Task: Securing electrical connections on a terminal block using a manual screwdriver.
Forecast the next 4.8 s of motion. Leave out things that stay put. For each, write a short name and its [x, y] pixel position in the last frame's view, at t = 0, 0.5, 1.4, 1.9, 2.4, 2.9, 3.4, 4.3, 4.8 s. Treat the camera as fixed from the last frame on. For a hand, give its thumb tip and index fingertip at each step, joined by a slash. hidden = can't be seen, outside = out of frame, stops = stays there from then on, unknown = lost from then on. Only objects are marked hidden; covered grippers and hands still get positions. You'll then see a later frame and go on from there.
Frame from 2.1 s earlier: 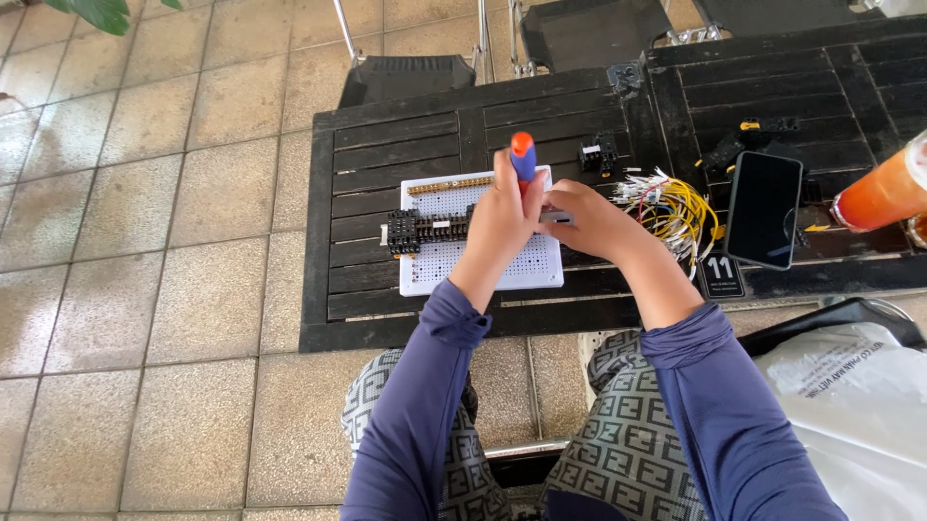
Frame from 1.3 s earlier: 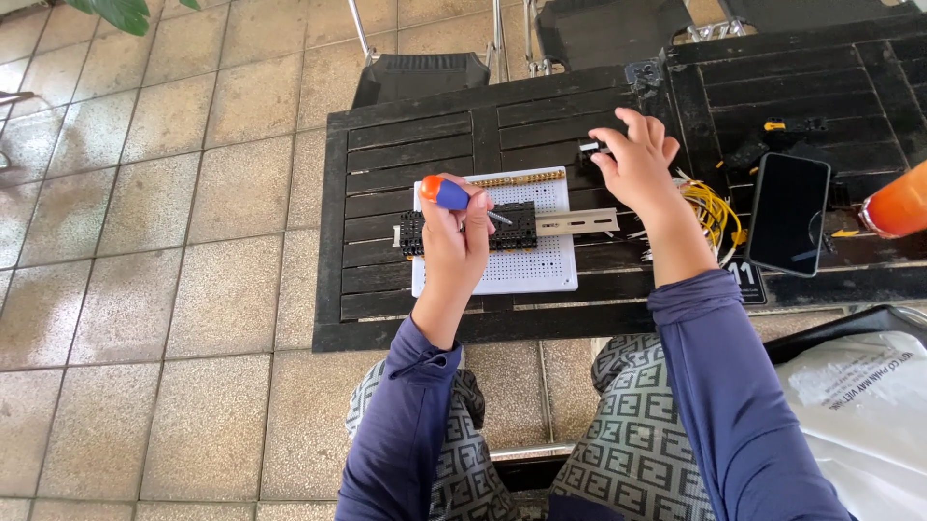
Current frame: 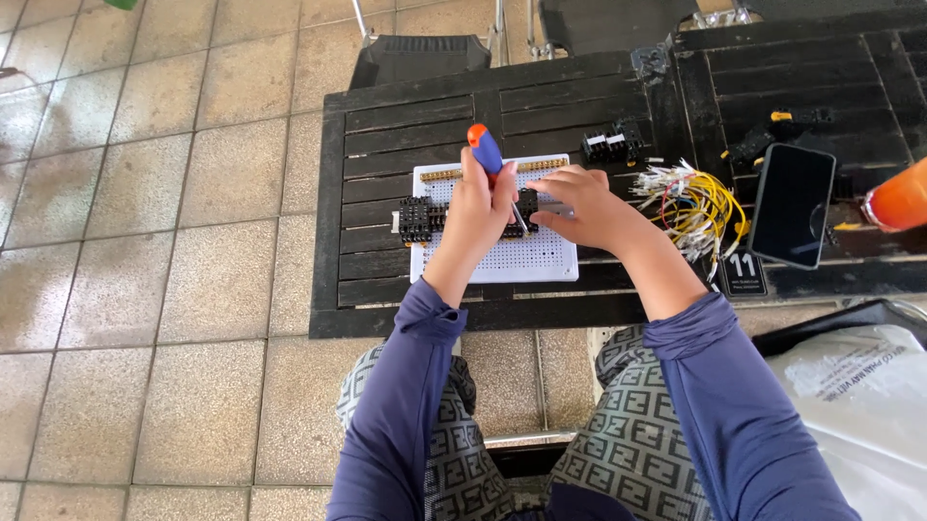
blue and orange screwdriver: [491, 161] [437, 181] [451, 183] [457, 192] [484, 211] [493, 181] [472, 186] [502, 164] [442, 184]
black relay socket: [527, 211] [625, 113] [662, 138] stops
black relay socket: [512, 212] [512, 212] [512, 212] [512, 212] [512, 212] [510, 217] [511, 212] [512, 200] [512, 193]
left hand: [513, 168]/[500, 163] [455, 179]/[446, 172] [471, 185]/[459, 177] [477, 193]/[464, 184] [504, 218]/[485, 209] [513, 193]/[487, 173] [493, 193]/[480, 188] [520, 181]/[497, 161] [467, 183]/[455, 171]
right hand: [529, 217]/[531, 188] [600, 124]/[616, 87] [656, 130]/[663, 97] [611, 136]/[651, 110] [513, 240]/[519, 189] [516, 233]/[515, 190] [516, 224]/[513, 188] [516, 223]/[514, 195] [515, 200]/[512, 173]

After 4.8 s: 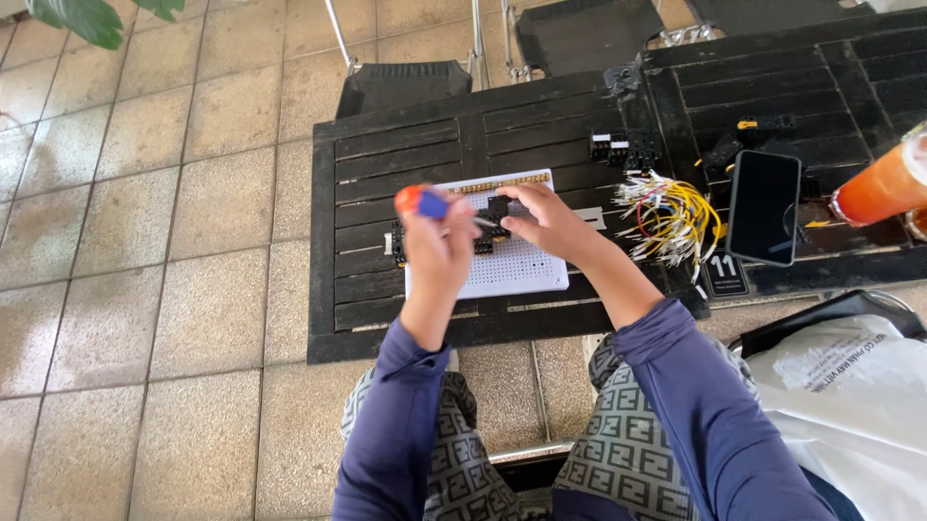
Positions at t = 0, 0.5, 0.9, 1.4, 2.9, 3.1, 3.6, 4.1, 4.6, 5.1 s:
blue and orange screwdriver: [432, 205] [380, 209] [388, 212] [437, 235] [438, 216] [442, 231] [459, 189] [409, 208] [390, 213] [399, 209]
black relay socket: [500, 211] [657, 131] [650, 131] [641, 132] [641, 132] [641, 132] [641, 132] [641, 132] hidden hidden
black relay socket: [482, 236] [482, 236] [482, 236] [476, 234] [479, 237] [480, 236] [482, 240] [481, 224] [565, 158] [673, 136]
left hand: [456, 204]/[444, 193] [394, 202]/[390, 199] [403, 209]/[397, 203] [461, 241]/[448, 232] [459, 221]/[443, 214] [465, 236]/[453, 233] [483, 200]/[460, 185] [433, 209]/[424, 202] [406, 209]/[402, 203] [415, 209]/[411, 206]
right hand: [503, 217]/[498, 191] [642, 142]/[658, 107] [589, 153]/[598, 115] [491, 253]/[475, 208] [480, 238]/[476, 207] [480, 239]/[479, 209] [484, 239]/[481, 211] [482, 232]/[473, 200] [540, 185]/[550, 135] [590, 178]/[634, 157]

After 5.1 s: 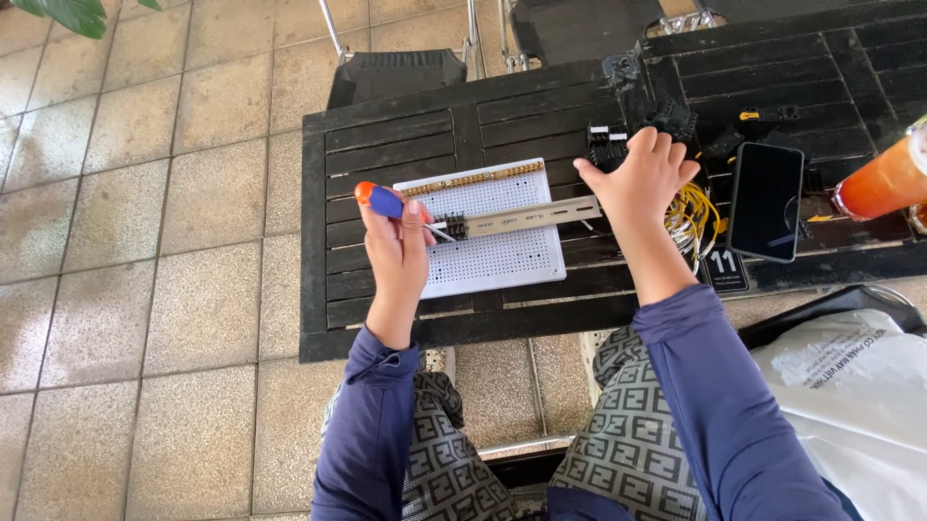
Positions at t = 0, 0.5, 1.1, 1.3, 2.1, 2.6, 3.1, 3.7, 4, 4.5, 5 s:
blue and orange screwdriver: [390, 204] [397, 210] [434, 235] [455, 231] [373, 218] [355, 217] [422, 223] [412, 184] [417, 181] [379, 225] [373, 223]
small black terminal block: [456, 227] [456, 227] [468, 233] [478, 232] [609, 139] hidden hidden hidden hidden hidden hidden
black terminal block with white label: hidden hidden hidden hidden [441, 236] [441, 236] [453, 238] [451, 234] [458, 226] [647, 125] [649, 131]
left hand: [406, 204]/[402, 201] [418, 211]/[408, 209] [455, 235]/[445, 233] [468, 236]/[459, 223] [392, 213]/[387, 202] [373, 213]/[368, 204] [441, 232]/[427, 227] [436, 197]/[421, 200] [438, 187]/[422, 178] [402, 218]/[405, 216] [394, 224]/[394, 217]
right hand: [588, 170]/[633, 148] [479, 220]/[493, 181] [475, 249]/[474, 222] [481, 248]/[479, 223] [593, 137]/[612, 119] [570, 151]/[593, 129] [464, 250]/[454, 222] [459, 244]/[455, 220] [461, 233]/[457, 212] [636, 138]/[653, 113] [640, 141]/[677, 97]

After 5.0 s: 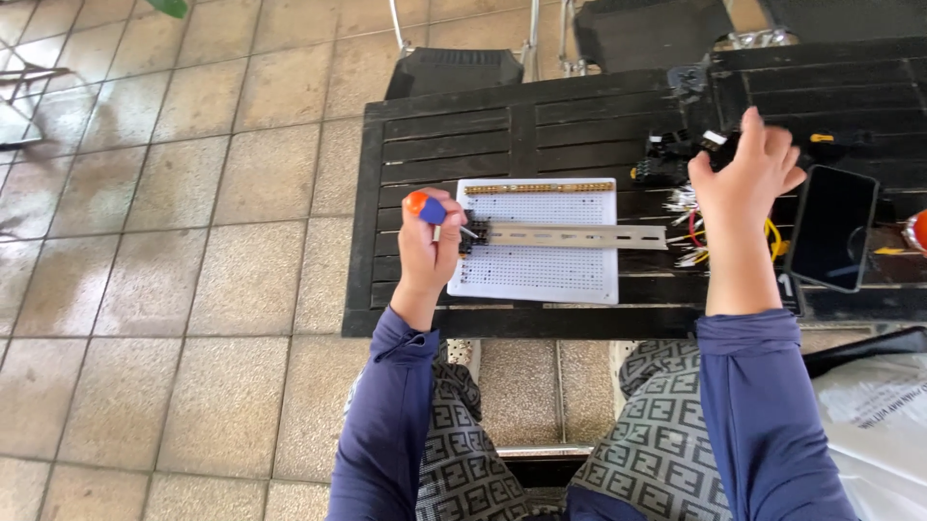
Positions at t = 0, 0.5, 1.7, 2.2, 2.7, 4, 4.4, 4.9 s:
blue and orange screwdriver: [432, 211] [445, 223] [471, 235] [465, 224] [482, 224] [503, 209] stops
black terminal block with brass screws: [478, 233] [481, 233] [534, 233] [669, 235] [683, 225] [683, 223] [682, 224] [694, 212]
left hand: [452, 214]/[452, 208] [469, 227]/[461, 220] [494, 238]/[484, 230] [490, 228]/[478, 224] [503, 230]/[489, 223] [512, 218]/[497, 204] stops
right hand: [702, 156]/[748, 114] [492, 251]/[489, 216] [535, 249]/[535, 225] [664, 253]/[677, 228] [681, 238]/[689, 218] [693, 231]/[684, 208] [685, 237]/[685, 215] [712, 213]/[684, 199]

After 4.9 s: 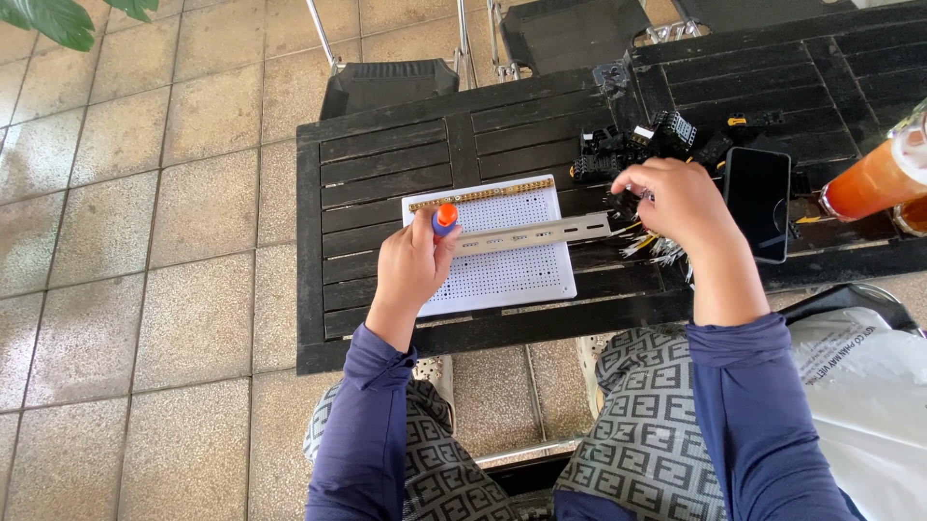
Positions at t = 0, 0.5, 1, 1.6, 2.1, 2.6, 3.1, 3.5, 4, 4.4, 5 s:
blue and orange screwdriver: [445, 221] [451, 222] [446, 227] [366, 251] [379, 289] [384, 288] [360, 241] [370, 220] [370, 230] [396, 269] [362, 211]
black terminal block with brass screws: [629, 203] [598, 197] stops
left hand: [456, 230]/[439, 216] [461, 231]/[445, 217] [456, 236]/[441, 224] [388, 249]/[383, 250] [408, 284]/[401, 271] [409, 285]/[400, 272] [376, 244]/[378, 243] [387, 226]/[385, 227] [389, 236]/[387, 236] [413, 278]/[387, 244] [382, 216]/[378, 216]
right hand: [647, 201]/[620, 191] [619, 180]/[622, 180] [587, 178]/[587, 165] [436, 273]/[420, 240] [413, 265]/[406, 232] [413, 267]/[406, 234] [412, 264]/[408, 235] [413, 263]/[407, 234] [414, 262]/[407, 235] [417, 261]/[406, 232] [416, 253]/[407, 224]

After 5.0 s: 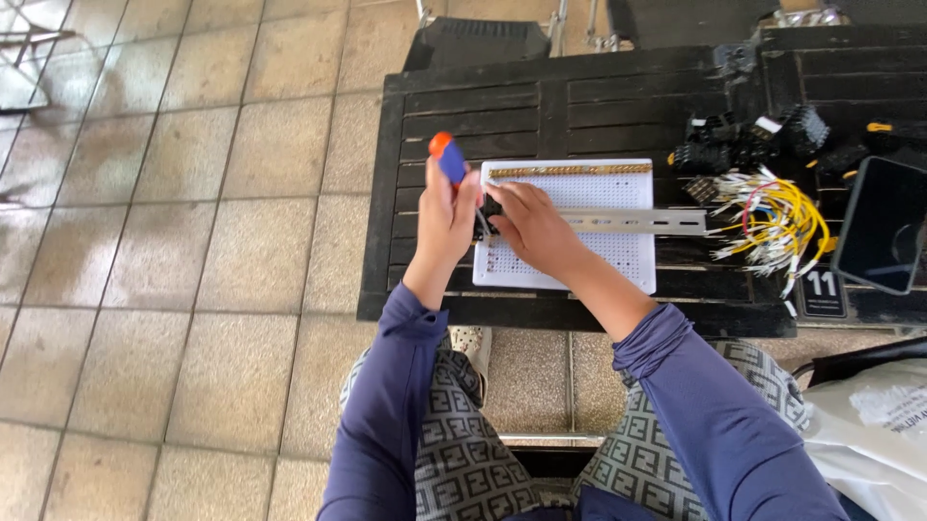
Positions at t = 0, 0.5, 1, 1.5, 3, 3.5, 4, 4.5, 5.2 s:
blue and orange screwdriver: [453, 165] [404, 194] [423, 193] [458, 225] [462, 241] [438, 170] [395, 193] [410, 187] [482, 176]
slim black relay socket: [476, 212] [476, 212] [476, 212] [475, 209] [472, 210] [473, 214] [520, 172] [753, 171] [736, 182]
left hand: [473, 173]/[467, 173] [423, 191]/[426, 194] [443, 195]/[446, 195] [479, 230]/[461, 220] [487, 237]/[478, 232] [463, 178]/[442, 172] [416, 191]/[411, 188] [430, 182]/[426, 176] [495, 192]/[464, 144]
right hand: [491, 219]/[486, 187] [647, 136]/[683, 116] [693, 127]/[747, 117] [477, 237]/[481, 194] [479, 228]/[480, 193] [484, 221]/[482, 192] [519, 185]/[538, 147] [715, 177]/[763, 177] [526, 246]/[512, 227]

